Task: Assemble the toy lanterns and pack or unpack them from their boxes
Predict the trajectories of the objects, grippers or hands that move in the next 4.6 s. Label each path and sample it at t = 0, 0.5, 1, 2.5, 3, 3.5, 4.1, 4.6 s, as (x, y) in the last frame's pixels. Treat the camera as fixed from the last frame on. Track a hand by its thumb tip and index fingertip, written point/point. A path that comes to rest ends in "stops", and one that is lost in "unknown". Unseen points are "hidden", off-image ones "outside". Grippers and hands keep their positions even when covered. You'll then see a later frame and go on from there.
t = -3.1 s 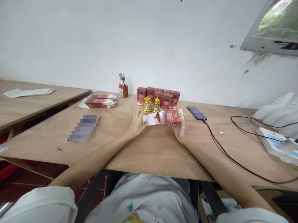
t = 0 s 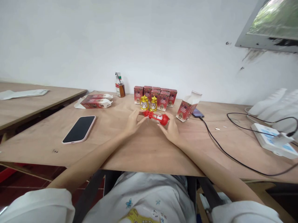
red printed lantern box: (186, 110) (186, 110) (186, 110) (168, 112) (165, 113) (166, 113) (175, 110) (169, 116)
red toy lantern: (157, 117) (148, 119) (143, 116) stops
left hand: (147, 117)/(146, 113) (145, 114)/(144, 110) (142, 114)/(143, 107) (158, 130)/(156, 125) (158, 130)/(152, 127) (156, 133)/(151, 129) (154, 127)/(155, 120) (158, 139)/(160, 140)
right hand: (158, 126)/(163, 114) (156, 127)/(158, 117) (182, 113)/(196, 110) (168, 119)/(165, 117) (168, 118)/(164, 116) (170, 117)/(165, 115) (174, 114)/(172, 113) (170, 118)/(166, 115)

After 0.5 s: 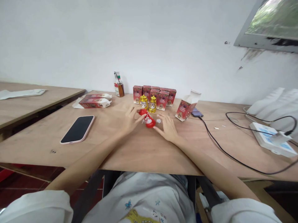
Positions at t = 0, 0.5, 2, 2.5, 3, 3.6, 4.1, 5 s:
red printed lantern box: (185, 109) (186, 109) (167, 111) (165, 112) (165, 112) (174, 108) (169, 115) (78, 113)
red toy lantern: (147, 118) (142, 115) stops
left hand: (145, 114)/(144, 109) (141, 113)/(143, 106) (157, 129)/(156, 125) (157, 130)/(151, 126) (156, 132)/(151, 128) (153, 126)/(155, 120) (158, 138)/(159, 139) (109, 109)/(107, 110)
right hand: (155, 127)/(157, 116) (182, 112)/(195, 109) (167, 118)/(165, 116) (168, 117)/(164, 115) (169, 117)/(164, 115) (173, 113)/(171, 112) (169, 118)/(166, 114) (170, 115)/(163, 120)

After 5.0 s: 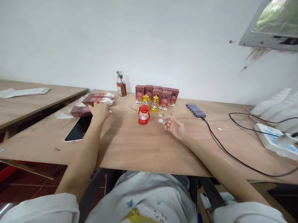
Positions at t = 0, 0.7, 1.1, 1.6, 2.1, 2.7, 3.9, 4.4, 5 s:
red printed lantern box: (81, 111) (86, 116) (87, 113) (89, 109) (94, 109) stops
red toy lantern: (144, 115) (151, 120) (152, 121) (152, 121) (150, 118) (151, 118) (152, 126) (149, 123) (142, 112)
left hand: (112, 108)/(109, 109) (147, 131)/(150, 117) unknown
right hand: (173, 116)/(165, 120) (159, 128)/(161, 116) (157, 130)/(159, 117) (157, 130)/(158, 118) (157, 131)/(156, 119) (161, 126)/(164, 117) (162, 126)/(161, 127) (161, 122)/(162, 124) (187, 110)/(188, 112)

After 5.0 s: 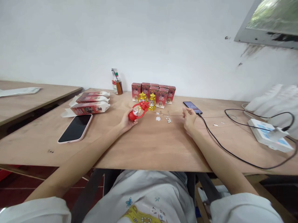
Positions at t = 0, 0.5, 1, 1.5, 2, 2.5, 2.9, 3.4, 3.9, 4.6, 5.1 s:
red toy lantern: (138, 111) (138, 111) (138, 111) (138, 111) (138, 111) (140, 113) (138, 114) (135, 111) (145, 121) (148, 123) (148, 125)
left hand: (133, 109)/(136, 112) (133, 110)/(136, 112) (133, 109)/(136, 112) (134, 109)/(136, 112) (134, 109)/(137, 112) (135, 110)/(137, 111) (136, 111)/(134, 112) (140, 114)/(135, 106) (147, 123)/(146, 117) (149, 125)/(149, 118) (149, 126)/(149, 120)
right hand: (184, 107)/(185, 110) (169, 114)/(170, 114) (169, 114)/(169, 113) (170, 114)/(168, 114) (167, 116)/(168, 115) (166, 116)/(167, 116) (169, 116)/(170, 116) (168, 116)/(169, 117) (152, 127)/(148, 124) (153, 125)/(152, 126) (152, 127)/(151, 127)

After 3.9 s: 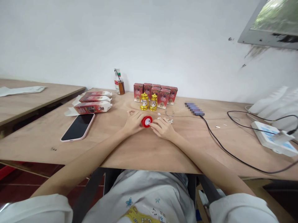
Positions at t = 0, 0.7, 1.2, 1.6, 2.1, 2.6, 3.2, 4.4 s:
right hand: (153, 127)/(150, 124) (155, 125)/(154, 126) (153, 128)/(152, 127) (154, 126)/(153, 127) (163, 114)/(163, 115) (163, 111)/(160, 109) (154, 124)/(151, 123) (153, 126)/(151, 125)

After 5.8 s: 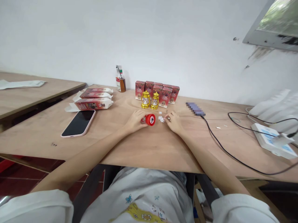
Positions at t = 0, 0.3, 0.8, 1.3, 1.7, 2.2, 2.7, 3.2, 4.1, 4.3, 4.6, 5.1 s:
red toy lantern: (149, 120) (150, 121) (150, 125) (150, 126) (150, 125) (150, 124) (149, 118) stops
left hand: (150, 124)/(151, 115) (150, 124)/(152, 116) (151, 127)/(153, 119) (152, 128)/(153, 121) (152, 128)/(153, 120) (152, 127)/(153, 119) (149, 123)/(150, 114) (148, 121)/(148, 113) (147, 121)/(148, 112) (147, 121)/(148, 112) (148, 121)/(148, 113) (148, 121)/(150, 114)
right hand: (164, 117)/(165, 118) (157, 121)/(157, 120) (154, 125)/(153, 127) (154, 127)/(154, 127) (154, 126)/(154, 127) (155, 125)/(153, 127) (160, 118)/(162, 120) (157, 129)/(156, 133) (149, 136)/(153, 137) (156, 129)/(159, 130) (164, 120)/(166, 122) (154, 120)/(151, 124)

